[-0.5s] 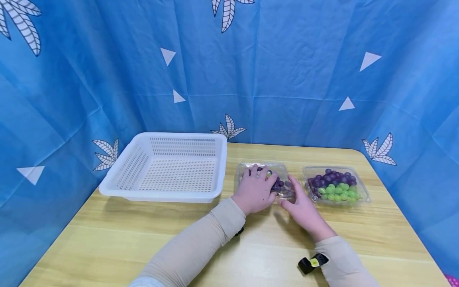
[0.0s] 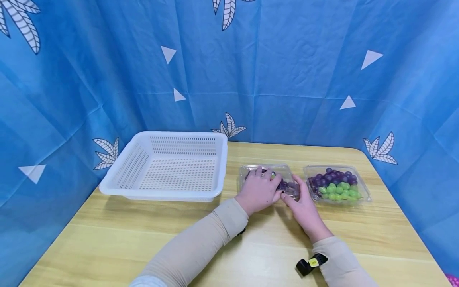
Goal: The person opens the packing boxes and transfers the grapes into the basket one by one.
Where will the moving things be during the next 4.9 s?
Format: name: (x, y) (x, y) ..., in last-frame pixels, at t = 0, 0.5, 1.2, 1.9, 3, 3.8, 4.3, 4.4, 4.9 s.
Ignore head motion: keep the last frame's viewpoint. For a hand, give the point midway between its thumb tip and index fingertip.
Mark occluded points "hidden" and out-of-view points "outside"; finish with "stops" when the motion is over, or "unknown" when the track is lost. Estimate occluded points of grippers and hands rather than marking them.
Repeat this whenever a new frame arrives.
left hand: (278, 183) (279, 183) (275, 181) (278, 158) (275, 183) (274, 189) stops

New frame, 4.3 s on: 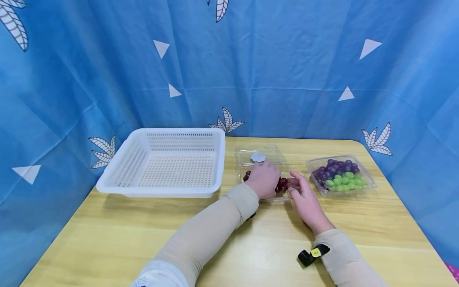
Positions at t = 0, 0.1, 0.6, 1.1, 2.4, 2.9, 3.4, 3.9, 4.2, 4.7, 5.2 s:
dark red grape bunch: (268, 183) (268, 183) (271, 183) (272, 183) (271, 168) (227, 144) (198, 144) (205, 160) (206, 162) stops
left hand: (274, 183) (275, 184) (273, 186) (272, 186) (275, 158) (231, 129) (195, 127) (203, 147) (204, 149) (211, 145) (224, 148)

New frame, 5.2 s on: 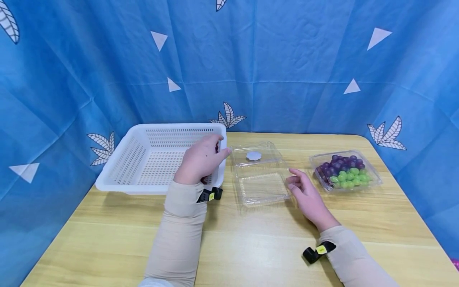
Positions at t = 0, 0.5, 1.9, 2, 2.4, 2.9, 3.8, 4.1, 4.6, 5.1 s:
clear plastic clamshell box with sticker: (260, 176) (260, 176) (254, 173) (254, 172) (252, 173) (251, 173) (252, 168) stops
plain clear plastic clamshell box: (345, 171) (345, 171) (345, 171) (345, 171) (345, 171) (345, 171) (326, 170) (321, 175) stops
large purple grape bunch: (339, 164) (339, 164) (339, 164) (339, 164) (339, 164) (339, 164) (323, 164) (320, 167) stops
green grape bunch: (349, 178) (349, 178) (349, 178) (349, 178) (349, 178) (349, 178) (330, 177) (326, 182) (329, 184) (326, 183)
left hand: (224, 144) (240, 148) (273, 176) (274, 177) (278, 179) (284, 182) (296, 190) (306, 190) (329, 188) (323, 183)
right hand: (287, 177) (288, 177) (285, 176) (286, 176) (316, 164) (383, 167) (352, 176) (347, 179) (345, 180) (339, 178)

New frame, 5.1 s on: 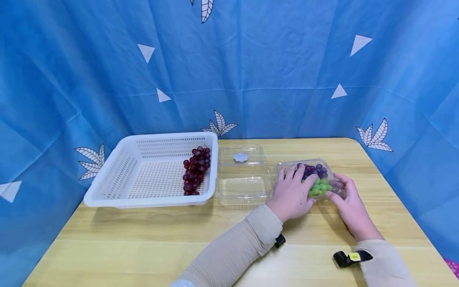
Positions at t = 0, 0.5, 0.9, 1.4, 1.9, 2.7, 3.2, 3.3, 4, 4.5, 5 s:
plain clear plastic clamshell box: (309, 181) (309, 181) (308, 181) (308, 180) (306, 179) (305, 181) (305, 181) (304, 181) (303, 179) (301, 176) (297, 175)

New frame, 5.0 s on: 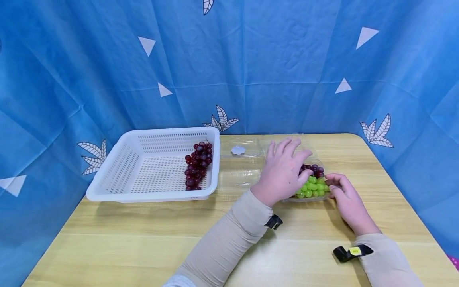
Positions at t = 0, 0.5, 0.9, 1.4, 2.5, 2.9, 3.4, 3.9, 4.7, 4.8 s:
left hand: (309, 162) (308, 184) (308, 184) (307, 182) (302, 182) (299, 181) (304, 176) (305, 177) (289, 171) (289, 170)

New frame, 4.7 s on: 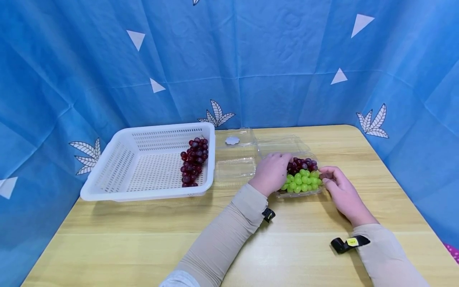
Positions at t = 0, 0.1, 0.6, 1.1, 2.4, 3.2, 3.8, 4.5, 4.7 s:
large purple grape bunch: (298, 167) (297, 167) (297, 166) (295, 167) (296, 168) (290, 165) (283, 149) (264, 135) (269, 136)
left hand: (285, 165) (285, 164) (285, 160) (282, 171) (294, 164) (285, 160) (268, 142) (254, 117) (256, 113)

